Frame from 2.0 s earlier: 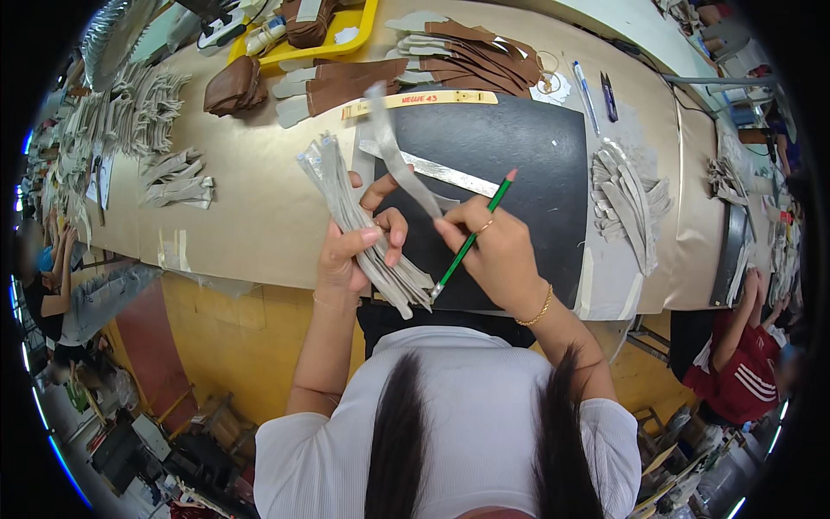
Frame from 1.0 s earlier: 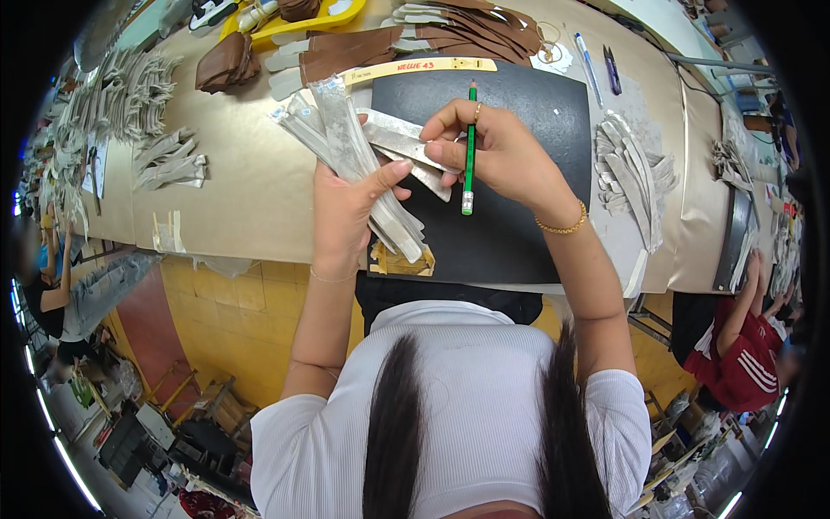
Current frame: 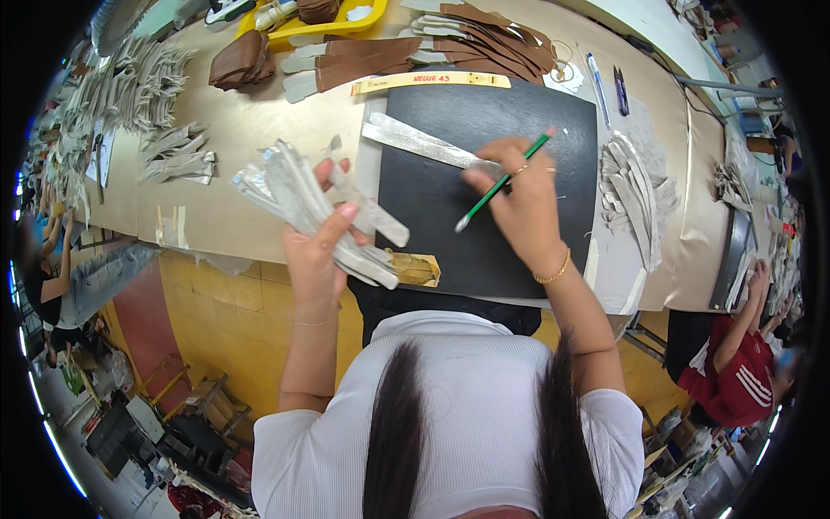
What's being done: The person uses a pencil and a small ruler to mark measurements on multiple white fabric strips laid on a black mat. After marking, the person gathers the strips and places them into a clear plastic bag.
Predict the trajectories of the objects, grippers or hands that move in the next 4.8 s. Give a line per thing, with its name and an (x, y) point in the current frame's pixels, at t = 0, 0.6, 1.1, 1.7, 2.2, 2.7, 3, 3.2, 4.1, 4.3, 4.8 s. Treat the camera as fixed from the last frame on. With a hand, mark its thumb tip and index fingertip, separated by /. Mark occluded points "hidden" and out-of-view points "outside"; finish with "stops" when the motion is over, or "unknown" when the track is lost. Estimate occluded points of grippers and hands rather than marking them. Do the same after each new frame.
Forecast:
green pencil: (504, 180) (520, 236) (451, 247) (524, 171) (471, 219) (445, 240) (436, 237) (461, 208) (468, 220) (475, 218) (509, 232)
bundle of white fabric strips: (311, 214) (333, 215) (345, 200) (324, 210) (346, 205) (335, 200) (322, 196) (323, 200) (355, 211) (358, 219) (307, 205)
white fabric strip: (367, 208) (438, 214) (446, 215) (446, 215) (446, 215) (446, 215) (446, 215) (446, 215) hidden hidden hidden
white fabric strip: hidden hidden hidden hidden (380, 182) (436, 141) (436, 141) (436, 141) hidden hidden hidden
white fabric strip: hidden hidden hidden hidden hidden hidden (352, 203) (392, 170) (439, 138) stops
white fabric strip: hidden hidden hidden hidden hidden hidden hidden hidden (410, 216) (413, 215) (430, 214)
left hand: (353, 206)/(327, 162) (318, 189)/(313, 163) (355, 187)/(334, 151) (322, 191)/(312, 154) (327, 179)/(330, 147) (317, 177)/(311, 144) (321, 180)/(306, 144) (309, 183)/(295, 146) (380, 209)/(350, 158) (392, 234)/(359, 163) (299, 199)/(284, 149)
right hand: (468, 176)/(480, 155) (499, 236)/(500, 224) (413, 258)/(427, 245) (496, 169)/(508, 155) (436, 215)/(434, 200) (405, 255)/(414, 229) (401, 237)/(411, 226) (430, 205)/(439, 201) (431, 222)/(444, 217) (437, 218)/(448, 212) (474, 235)/(486, 214)

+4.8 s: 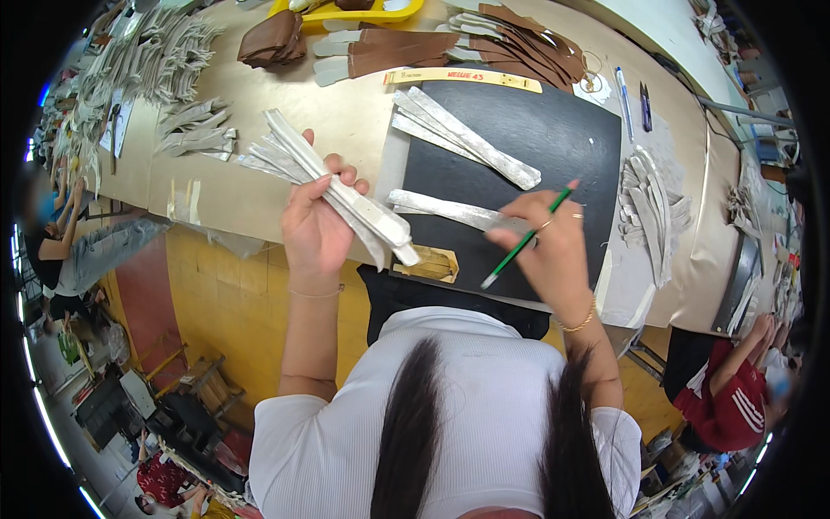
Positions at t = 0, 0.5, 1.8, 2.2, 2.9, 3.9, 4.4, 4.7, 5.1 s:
green pencil: (530, 234) (495, 220) (546, 243) (510, 242) (475, 234) (478, 215) (468, 233) (498, 234) (490, 233)
bundle of white fabric strips: (331, 188) (366, 186) (348, 187) (364, 193) (347, 183) (335, 187) (332, 220) (337, 188) (365, 183)
white fabric strip: hidden (409, 179) (467, 208) hidden hidden hidden hidden hidden hidden
white fabric strip: hidden hidden hidden (431, 200) (455, 192) hidden hidden hidden hidden
white fabric strip: hidden hidden hidden hidden hidden (373, 187) (385, 207) (421, 214) (425, 225)
left hand: (323, 181)/(312, 131) (366, 168)/(351, 123) (350, 182)/(320, 131) (371, 178)/(348, 136) (362, 171)/(330, 127) (356, 174)/(317, 133) (368, 202)/(320, 151) (364, 184)/(333, 139) (397, 190)/(363, 140)
right hand: (496, 234)/(509, 214) (459, 211)/(459, 193) (513, 236)/(533, 206) (478, 231)/(481, 216) (434, 235)/(447, 216) (431, 218)/(448, 209) (429, 241)/(432, 228) (459, 233)/(457, 220) (456, 231)/(452, 219)

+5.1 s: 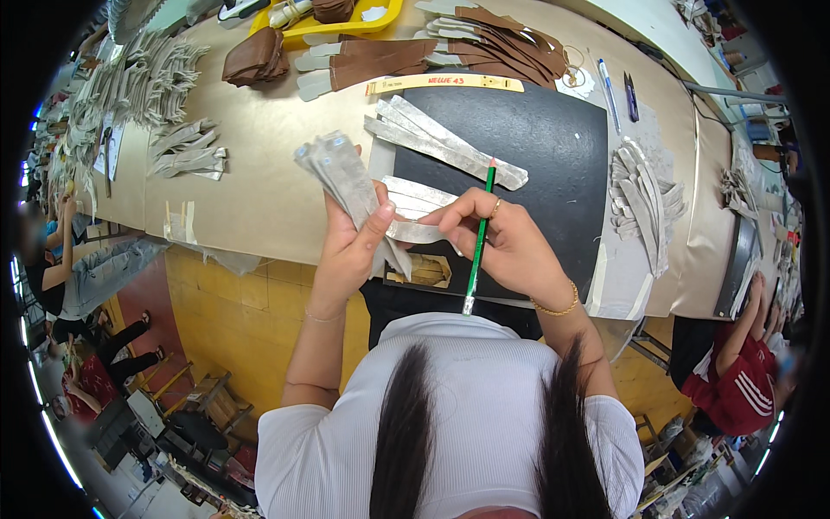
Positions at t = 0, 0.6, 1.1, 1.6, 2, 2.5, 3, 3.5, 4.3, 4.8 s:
green pencil: (480, 236) (531, 223) (488, 215) (468, 241) (483, 242) (534, 231) (512, 240) (532, 255) (482, 251) (496, 235)
bundle of white fabric strips: (353, 195) (303, 215) (360, 207) (347, 204) (311, 201) (287, 205) (340, 213) (324, 232) (377, 236) (383, 233)
white fabric strip: (415, 232) (448, 203) hidden hidden hidden hidden hidden hidden hidden hidden
white fabric strip: hidden hidden (409, 200) (449, 141) (449, 141) hidden hidden hidden hidden hidden
white fabric strip: hidden hidden hidden hidden (379, 224) (310, 240) (394, 210) (443, 207) (442, 198) (442, 198)
white fabric strip: hidden hidden hidden hidden hidden hidden hidden hidden (411, 250) (421, 237)
left hand: (385, 200)/(349, 153) (282, 190)/(295, 156) (335, 178)/(359, 142) (312, 170)/(326, 141) (284, 176)/(296, 149) (231, 179)/(252, 164) (289, 181)/(313, 154) (274, 167)/(284, 146) (343, 161)/(362, 147) (356, 173)/(396, 159)
right hand: (446, 236)/(441, 225) (498, 235)/(509, 211) (452, 209)/(452, 196) (428, 248)/(450, 227) (444, 244)/(454, 234) (512, 227)/(517, 206) (475, 233)/(476, 210) (487, 246)/(501, 222) (440, 245)/(434, 233) (453, 221)/(452, 202)

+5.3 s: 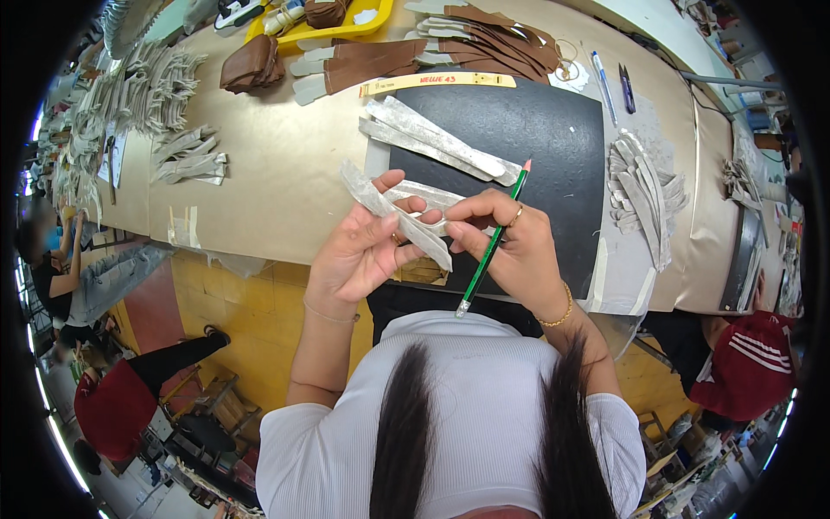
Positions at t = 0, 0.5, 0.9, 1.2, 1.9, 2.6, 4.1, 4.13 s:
green pencil: (494, 239) (550, 151) (672, 149) (681, 173) (638, 229) (582, 219) (575, 239) (572, 231)
bundle of white fabric strips: (396, 217) (366, 242) (329, 213) (434, 206) (467, 217) stops
white fabric strip: (431, 226) (439, 159) (584, 71) (630, 109) (531, 155) (508, 189) (481, 208) (474, 196)
left hand: (383, 217)/(396, 170) (330, 300)/(380, 205) (340, 247)/(320, 184) (438, 223)/(447, 203) (527, 183)/(531, 152) (511, 206)/(510, 191) (412, 222)/(424, 207) (404, 202)/(420, 188)
right hand: (448, 231)/(449, 217) (505, 132)/(506, 116) (647, 94)/(651, 75) (654, 123)/(661, 102) (577, 161)/(608, 143) (547, 204)/(548, 174) (527, 226)/(529, 217) (529, 216)/(527, 210)

